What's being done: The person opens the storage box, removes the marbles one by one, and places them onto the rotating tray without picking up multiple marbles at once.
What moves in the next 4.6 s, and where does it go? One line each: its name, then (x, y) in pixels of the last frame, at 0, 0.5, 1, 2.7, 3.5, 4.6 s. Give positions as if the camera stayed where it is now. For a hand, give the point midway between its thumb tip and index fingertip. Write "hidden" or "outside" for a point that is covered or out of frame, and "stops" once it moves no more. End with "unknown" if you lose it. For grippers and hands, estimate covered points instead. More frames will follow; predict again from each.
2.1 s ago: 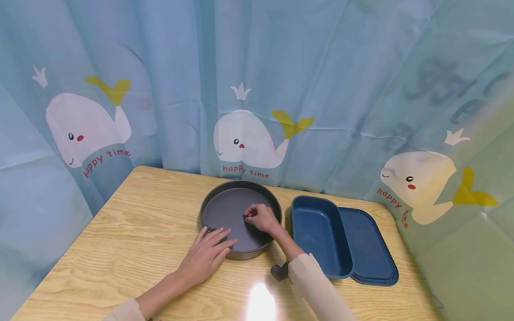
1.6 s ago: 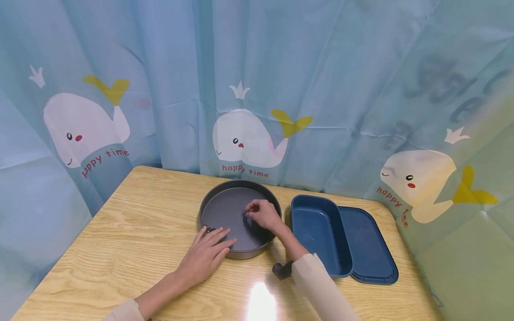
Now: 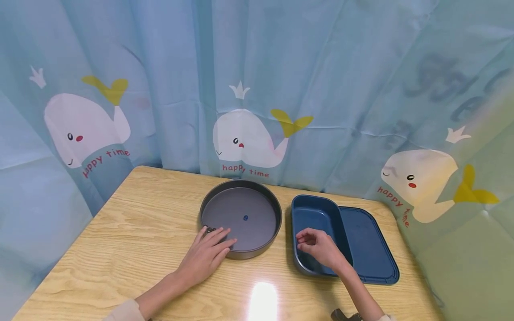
green glass marble: hidden hidden hidden (295, 227) (262, 216) (252, 216)
right hand: (297, 243) (299, 256) (298, 258) (294, 228) (260, 217) (253, 218)

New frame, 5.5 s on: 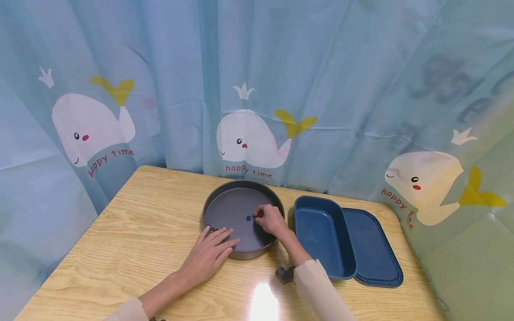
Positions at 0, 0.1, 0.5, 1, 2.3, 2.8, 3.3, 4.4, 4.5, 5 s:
yellow-green glass marble: hidden hidden hidden hidden hidden hidden hidden (302, 252) (302, 252) (306, 241)
right hand: (255, 219) (255, 219) (254, 217) (266, 215) (304, 251) (301, 256) (301, 258) (302, 257) (302, 256) (306, 243)

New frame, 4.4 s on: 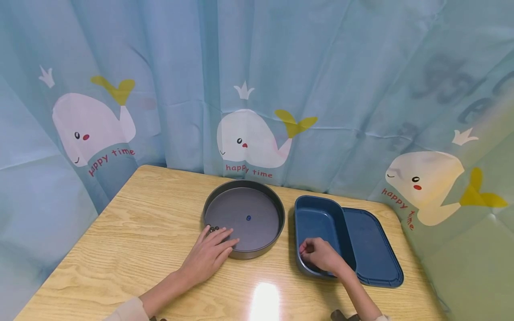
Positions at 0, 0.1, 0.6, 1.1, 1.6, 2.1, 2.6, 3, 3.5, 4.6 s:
yellow-green glass marble: (302, 252) (302, 252) (306, 244) (297, 225) (277, 217) (262, 208) (256, 208) (253, 209) (252, 209) (248, 221)
right hand: (302, 257) (303, 256) (306, 243) (296, 226) (275, 218) (262, 211) (256, 212) (254, 212) (254, 212) (259, 206)

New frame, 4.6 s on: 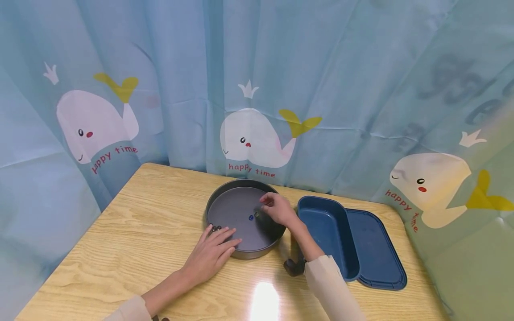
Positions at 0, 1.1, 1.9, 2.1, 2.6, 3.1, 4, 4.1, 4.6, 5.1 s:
dark glass marble: hidden hidden hidden hidden hidden (306, 245) (280, 211) (275, 209) (262, 208) (254, 210)
right hand: (261, 206) (307, 248) (303, 258) (303, 258) (304, 258) (306, 247) (279, 213) (273, 212) (260, 209) (253, 211)

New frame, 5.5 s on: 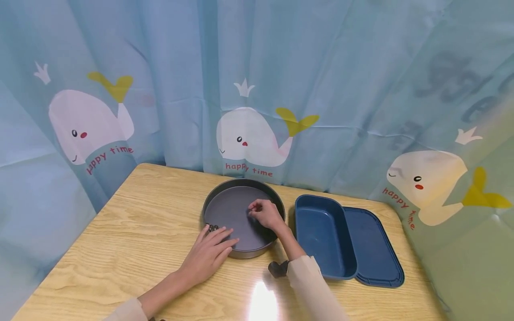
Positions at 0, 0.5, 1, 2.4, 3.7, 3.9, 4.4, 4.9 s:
right hand: (249, 212) (245, 212) (243, 211) (267, 218) (302, 261) (303, 262) (302, 262) (304, 247)

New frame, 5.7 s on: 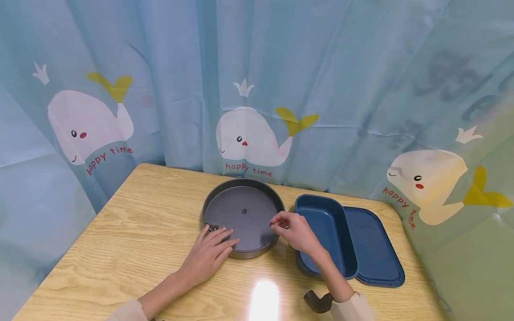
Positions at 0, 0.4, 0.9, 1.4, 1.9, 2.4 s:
red glass marble: (272, 225) (258, 222) (252, 218) (251, 217) (250, 216) hidden
right hand: (270, 228) (256, 224) (250, 221) stops

